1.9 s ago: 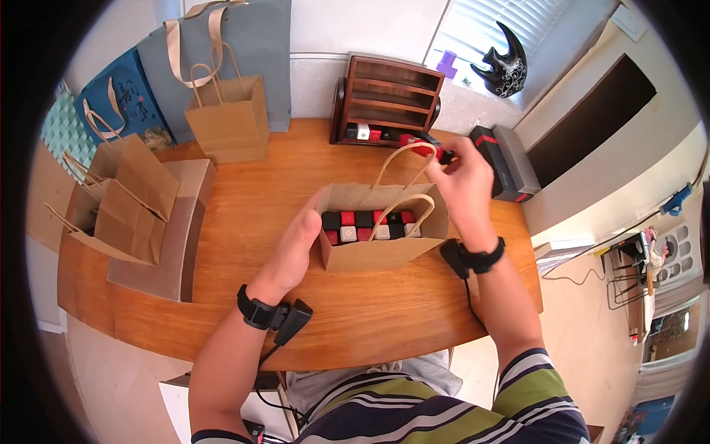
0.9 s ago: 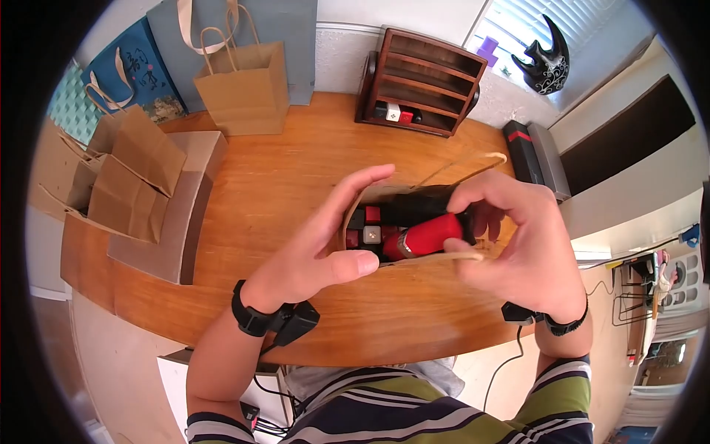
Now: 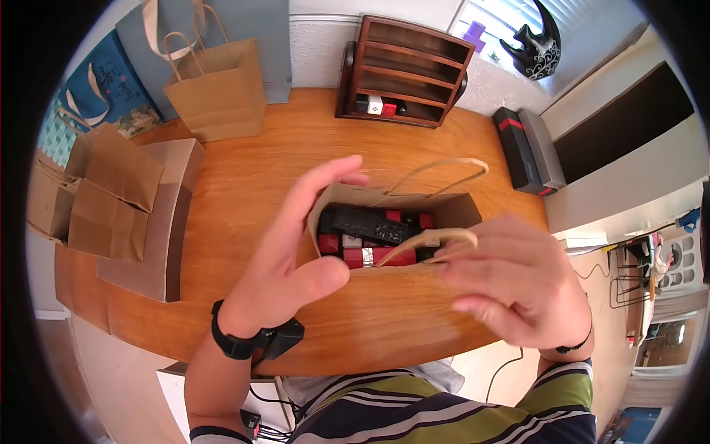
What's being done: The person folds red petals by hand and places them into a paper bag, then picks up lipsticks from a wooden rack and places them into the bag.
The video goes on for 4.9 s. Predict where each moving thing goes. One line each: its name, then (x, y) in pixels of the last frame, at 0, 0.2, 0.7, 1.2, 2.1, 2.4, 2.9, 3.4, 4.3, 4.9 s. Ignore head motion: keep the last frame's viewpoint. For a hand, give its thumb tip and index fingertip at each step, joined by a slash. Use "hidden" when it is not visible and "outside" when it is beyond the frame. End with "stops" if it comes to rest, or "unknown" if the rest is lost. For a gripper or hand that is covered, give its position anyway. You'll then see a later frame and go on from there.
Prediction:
brown paper bag: (394, 230) (400, 234) (385, 237) (381, 244) (373, 254) (372, 253) (358, 269) (367, 257) (384, 251) (376, 246)
red lipstick with silver band: (378, 258) (378, 258) (378, 258) (367, 263) (337, 260) (360, 260) (369, 253) (379, 245) (350, 246) (350, 246)
black patterned lipstick: (369, 225) (369, 225) (370, 216) (373, 227) (359, 240) hidden hidden hidden (390, 259) (376, 243)
left hand: (353, 276)/(350, 158) (369, 333)/(347, 159) (364, 291)/(349, 171) (358, 281)/(357, 199) (346, 275)/(356, 202) (364, 283)/(361, 204) (345, 276)/(357, 202) (360, 276)/(361, 213) (352, 283)/(361, 205) (346, 279)/(358, 202)
right hand: (458, 304)/(454, 278) (461, 343)/(464, 311) (481, 259)/(440, 230) (449, 271)/(421, 262) (419, 263)/(363, 250) (412, 270)/(394, 252) (371, 269)/(376, 254) (374, 231)/(373, 185) (439, 252)/(426, 234) (400, 252)/(407, 234)

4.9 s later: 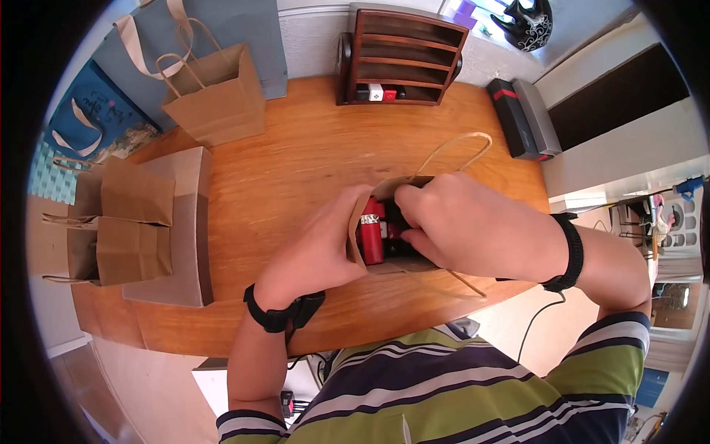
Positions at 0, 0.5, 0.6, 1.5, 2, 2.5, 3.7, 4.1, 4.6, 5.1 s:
brown paper bag: (394, 228) (395, 230) (395, 231) (406, 224) (408, 222) (411, 225) (384, 186) (384, 184) (378, 181) (381, 178)
black patterned lipstick: (395, 228) (389, 232) (389, 232) (355, 194) stops
round black lipstick: (402, 94) (402, 94) (402, 94) (402, 94) (401, 95) (403, 93) (405, 94) (419, 96) (458, 127) (414, 155)
left hand: (370, 259)/(373, 190) (369, 260)/(373, 189) (369, 261)/(374, 190) (370, 262)/(370, 189) (382, 264)/(376, 185) (388, 258)/(381, 184) (380, 234)/(350, 155) (376, 231)/(347, 157) (365, 228)/(338, 157) (368, 224)/(337, 153)
right hand: (417, 234)/(422, 218) (409, 224)/(410, 223) (415, 231)/(409, 229) (407, 114)/(423, 104) (402, 90)/(398, 97) (405, 88)/(401, 93) (409, 90)/(406, 95) (434, 99)/(429, 104) (487, 139)/(480, 138) (449, 161)/(450, 148)

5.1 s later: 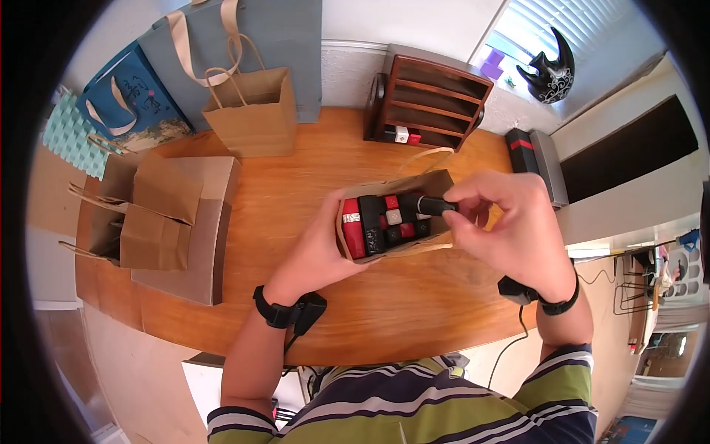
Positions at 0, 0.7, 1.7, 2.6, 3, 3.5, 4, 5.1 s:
round black lipstick: (428, 204) (389, 223) (386, 228) stops
white lipstick: (402, 134) (402, 134) (402, 135) (400, 136) (434, 153) (431, 221) (403, 225) (399, 226)
square red lipstick: (414, 139) (414, 139) (413, 137) hidden hidden (444, 213) (424, 228) (413, 220)
right hand: (457, 215)/(460, 203) (421, 234)/(406, 229) (409, 141)/(423, 137) (410, 146)/(410, 133) (451, 175)/(453, 161) (466, 247)/(463, 225) (434, 239)/(427, 225) (446, 271)/(426, 253)

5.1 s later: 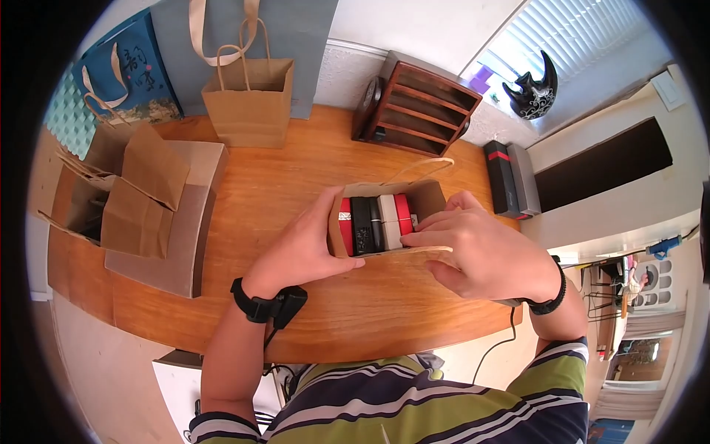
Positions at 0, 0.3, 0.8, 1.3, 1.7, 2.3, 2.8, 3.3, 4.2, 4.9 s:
brown paper bag: (387, 220) (386, 221) (386, 219) (387, 220) (385, 220) (386, 220) (384, 220) (384, 220) (384, 218) (377, 231)
square black lipstick with gold band: (379, 134) (379, 134) (379, 134) (379, 134) (379, 134) (469, 192) (408, 214) (411, 212) (417, 227) (417, 227)
right hand: (437, 264)/(418, 247) (425, 278)/(413, 248) (432, 267)/(419, 237) (393, 150)/(384, 132) (384, 149)/(379, 139) (483, 207)/(495, 192) (440, 256)/(439, 232) (428, 267)/(419, 237) (460, 233)/(464, 187) (402, 262)/(409, 202)

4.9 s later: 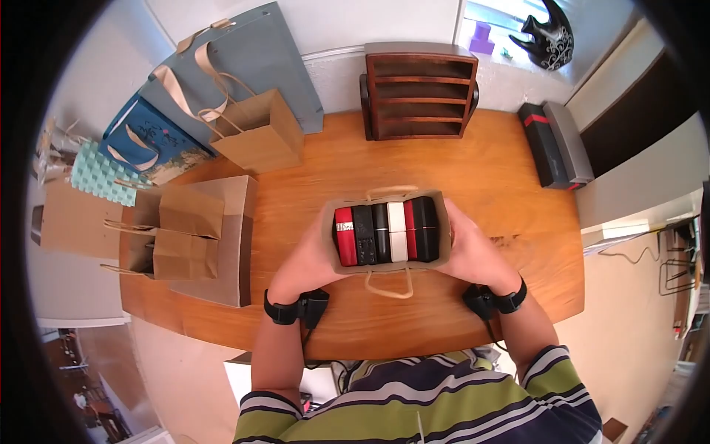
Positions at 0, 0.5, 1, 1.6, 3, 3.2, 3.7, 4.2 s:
brown paper bag: (386, 232) (387, 229) (388, 230) (391, 232) (401, 235) (399, 232) (391, 230) (382, 228)
square black lipstick with gold band: (425, 229) (425, 229) (425, 229) (425, 229) (422, 221) (420, 221) (413, 250) hidden
left hand: (370, 269)/(357, 203) (378, 276)/(365, 215) (374, 273)/(362, 206) (377, 276)/(362, 203) (374, 271)/(362, 209) (372, 271)/(360, 207) (368, 268)/(359, 202) (382, 277)/(353, 189)
right hand: (418, 261)/(417, 197) (417, 271)/(437, 174) (419, 268)/(430, 189) (421, 266)/(430, 189) (435, 295)/(433, 257) (434, 293)/(429, 254) (432, 251)/(401, 249) (381, 223)/(367, 214)

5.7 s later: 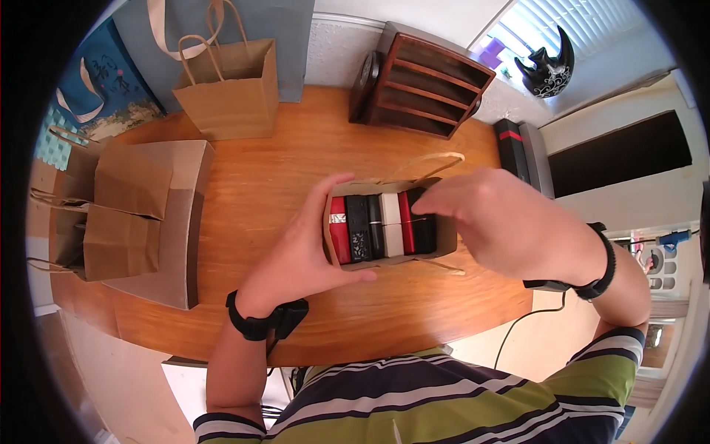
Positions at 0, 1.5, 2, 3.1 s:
brown paper bag: (388, 224) (391, 225) (393, 223) (305, 155)
left hand: (371, 276)/(349, 174) (362, 272)/(348, 189) (365, 272)/(349, 188) (282, 206)/(271, 124)
right hand: (460, 220)/(437, 210) (466, 232)/(471, 225) (490, 220)/(467, 202) (340, 196)/(348, 129)

